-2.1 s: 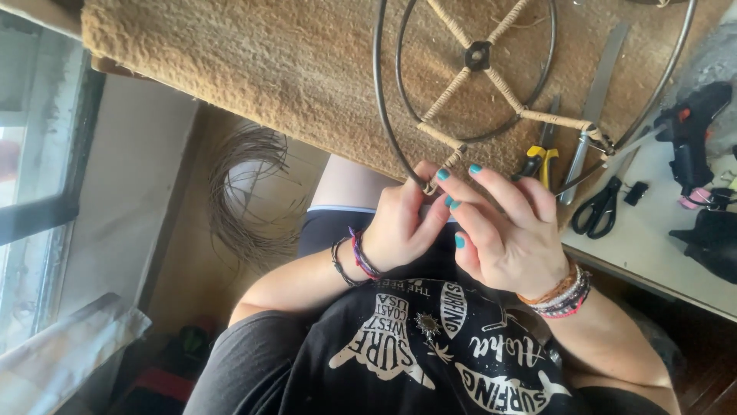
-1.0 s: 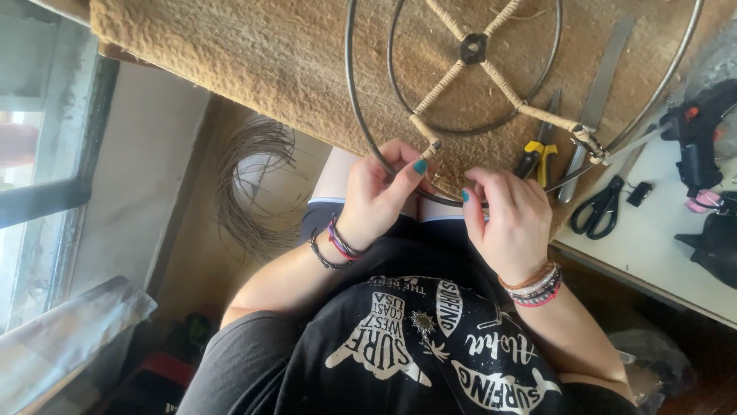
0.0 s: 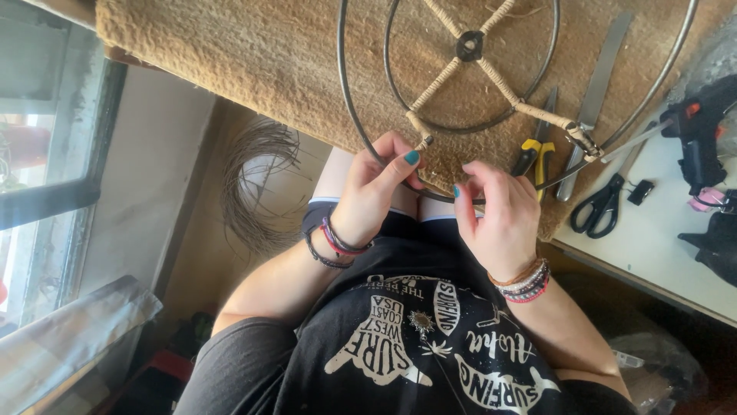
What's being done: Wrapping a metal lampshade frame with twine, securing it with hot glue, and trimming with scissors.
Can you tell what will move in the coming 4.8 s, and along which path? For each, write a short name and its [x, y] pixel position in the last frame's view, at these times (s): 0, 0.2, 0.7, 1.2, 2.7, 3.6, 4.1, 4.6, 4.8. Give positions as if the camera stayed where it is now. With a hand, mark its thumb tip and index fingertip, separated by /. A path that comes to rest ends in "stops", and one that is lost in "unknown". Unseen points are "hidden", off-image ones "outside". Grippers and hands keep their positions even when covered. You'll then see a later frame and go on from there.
left hand: [419, 154]/[422, 167] [413, 144]/[423, 167] [341, 158]/[398, 159] [398, 179]/[417, 179] [407, 150]/[417, 188] [415, 160]/[425, 187] [421, 166]/[430, 189] [344, 28]/[351, 40] outside
right hand: [461, 182]/[465, 166] [461, 177]/[468, 163] [465, 173]/[466, 173] [430, 196]/[414, 157] [428, 185]/[404, 153] [432, 192]/[459, 113] [444, 196]/[451, 147] [569, 189]/[563, 189] [511, 190]/[504, 186]

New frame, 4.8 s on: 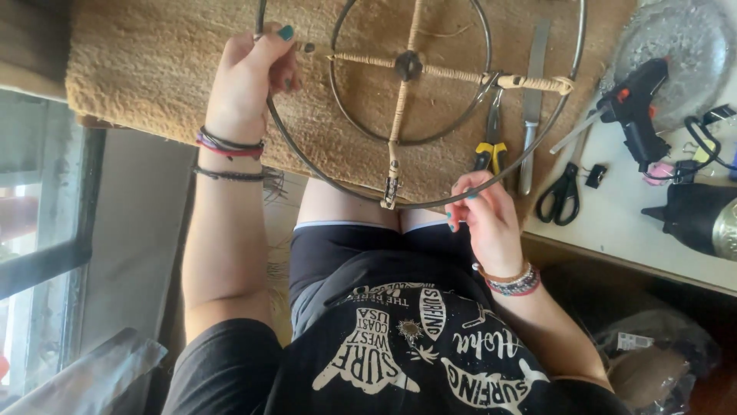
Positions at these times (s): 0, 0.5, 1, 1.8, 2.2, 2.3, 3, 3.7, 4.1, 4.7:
black hot glue gun: [633, 104] [633, 104] [625, 99] [652, 111] [622, 123] [625, 123] [636, 130] [656, 139] [630, 108] [614, 111]
left hand: [279, 35]/[292, 46] [287, 44]/[263, 17] [466, 241]/[468, 233] [588, 230]/[585, 185] [567, 208]/[550, 205] [563, 202]/[549, 206] [556, 189]/[553, 217] [550, 179]/[556, 207] [568, 211]/[581, 179] [466, 274]/[487, 265]
right hand: [466, 193]/[459, 190] [479, 195]/[486, 182] [608, 144]/[648, 110] [631, 134]/[668, 123] [586, 171]/[667, 129] [588, 173]/[666, 133] [599, 178]/[662, 143] [621, 184]/[680, 142] [600, 158]/[662, 118] [586, 159]/[622, 119]

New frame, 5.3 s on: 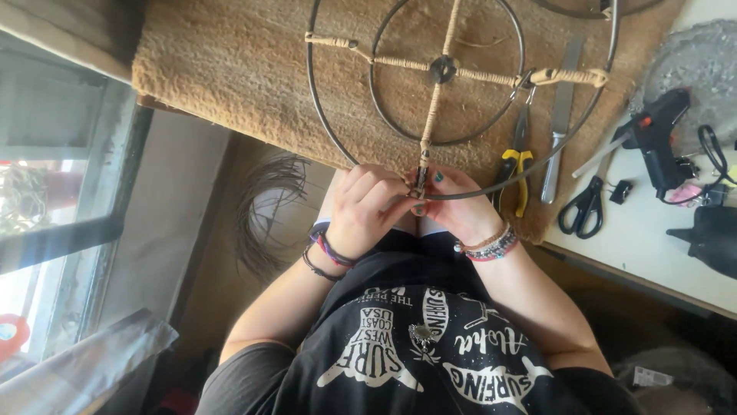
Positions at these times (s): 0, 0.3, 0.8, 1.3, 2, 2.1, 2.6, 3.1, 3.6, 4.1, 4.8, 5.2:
yellow and black needle-nose pliers: [518, 156] [518, 156] [518, 156] [518, 156] [518, 156] [518, 156] [518, 156] [518, 156] [518, 156] [517, 233] [505, 202] [505, 202]
black binder clip: [420, 179] [434, 177] [595, 201] [646, 211] [629, 209] stops
left hand: [422, 196]/[407, 189] [422, 192]/[407, 189] [450, 193]/[429, 190] [441, 189]/[422, 185] [425, 205]/[411, 196] [425, 203]/[411, 195] [428, 204]/[413, 193] [438, 196]/[423, 196] [438, 197]/[424, 194] [432, 197]/[423, 191] [435, 199]/[430, 188] [437, 199]/[440, 183]
right hand: [435, 174]/[416, 179] [448, 176]/[443, 184] [573, 211]/[599, 199] [617, 221]/[658, 212] [442, 190]/[438, 182] [435, 191]/[436, 184] [428, 184]/[433, 187] [463, 180]/[463, 177] [519, 214]/[539, 206] [549, 234]/[532, 218] [538, 200]/[527, 181] [536, 196]/[529, 177]

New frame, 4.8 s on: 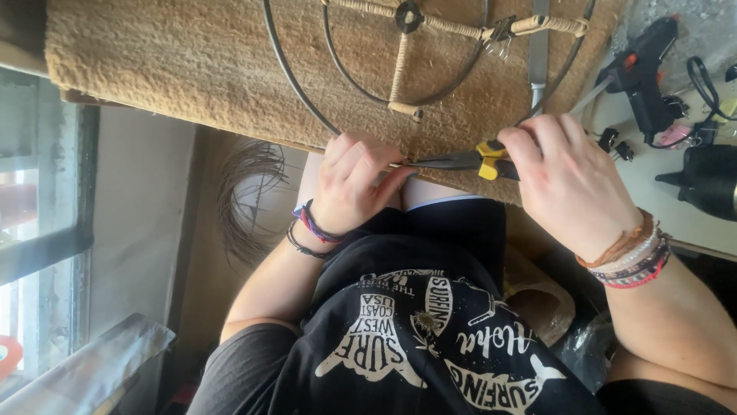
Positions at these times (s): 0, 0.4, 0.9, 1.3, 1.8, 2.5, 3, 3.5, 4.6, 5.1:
black hot glue gun: [641, 71] [641, 71] [641, 71] [641, 71] [641, 71] [641, 71] [641, 71] [641, 71] [706, 57] [567, 173]
yellow and black needle-nose pliers: [487, 160] [487, 159] [484, 161] [484, 157] [571, 157] [491, 127] stops
left hand: [410, 166]/[401, 154] [411, 165]/[411, 148] [413, 164]/[414, 148] [410, 162]/[416, 147] [422, 162]/[405, 157] [426, 167]/[402, 176] [422, 172]/[404, 177] [421, 168]/[407, 177] [412, 167]/[402, 168] [411, 179]/[411, 176]
right hand: [523, 153]/[510, 134] [521, 149]/[511, 129] [520, 151]/[513, 140] [521, 147]/[514, 132] [533, 184]/[541, 180] [453, 175]/[456, 162] [429, 163]/[430, 172] [486, 186]/[485, 202] [698, 87]/[736, 81] [574, 210]/[596, 159]

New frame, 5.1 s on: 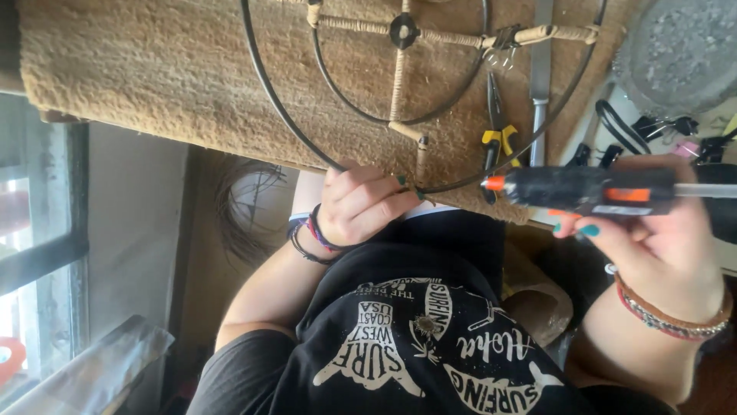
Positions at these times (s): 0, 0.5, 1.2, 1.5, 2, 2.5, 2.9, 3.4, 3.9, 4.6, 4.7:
metal lampshade frame with twine-wrapped spokes: [403, 31] [398, 35] [399, 36] [398, 38] [402, 37] [402, 37] [402, 36] [400, 37] [399, 31] [396, 17] [390, 19]
black hot glue gun: [582, 190] [514, 197] [509, 194] [509, 196] [511, 198] [525, 208] [522, 211] [526, 215] [590, 180] [660, 80] [639, 82]
left hand: [415, 195]/[415, 193] [405, 198]/[416, 203] [404, 199]/[414, 206] [402, 201]/[414, 208] [404, 202]/[414, 209] [403, 202]/[416, 207] [403, 201]/[416, 208] [406, 205]/[413, 207] [404, 202]/[403, 207] [420, 193]/[402, 206] [415, 192]/[401, 204]
right hand: [587, 226]/[613, 173] [531, 219]/[548, 172] [519, 216]/[539, 175] [522, 215]/[540, 175] [519, 219]/[538, 179] [536, 229]/[555, 182] [530, 232]/[551, 189] [536, 239]/[558, 189] [583, 198]/[633, 168] [635, 130]/[667, 87] [624, 140]/[626, 110]

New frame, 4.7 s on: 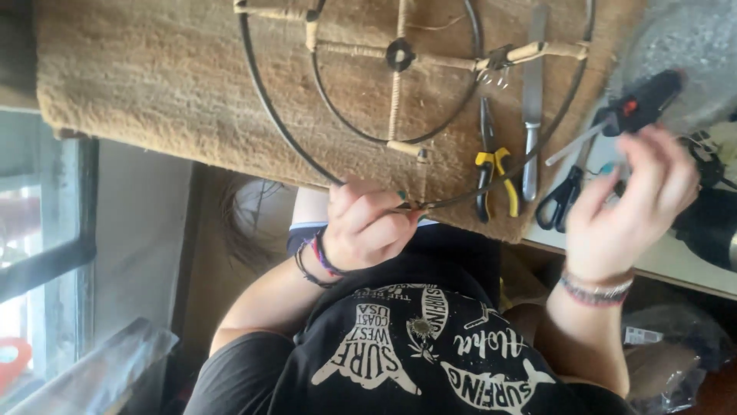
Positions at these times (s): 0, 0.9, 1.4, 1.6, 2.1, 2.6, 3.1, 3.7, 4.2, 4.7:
metal lampshade frame with twine-wrapped spokes: [400, 54] [390, 56] [387, 57] [389, 57] [394, 56] [394, 56] [392, 56] [386, 57] [380, 54] [382, 51]
left hand: [421, 209]/[408, 220] [406, 199]/[395, 221] [409, 199]/[397, 219] [412, 199]/[405, 209] [405, 190]/[413, 195] [412, 191]/[409, 188] [401, 190]/[404, 185] [367, 204]/[349, 168] [400, 188]/[381, 166] [401, 185]/[378, 186]
right hand: [615, 162]/[615, 135] [438, 210]/[411, 203] [429, 207]/[410, 201] [432, 207]/[415, 201] [428, 206]/[417, 204] [428, 203]/[406, 201] [430, 188]/[401, 196] [420, 188]/[392, 196] [411, 190]/[383, 200] [411, 190]/[384, 203]

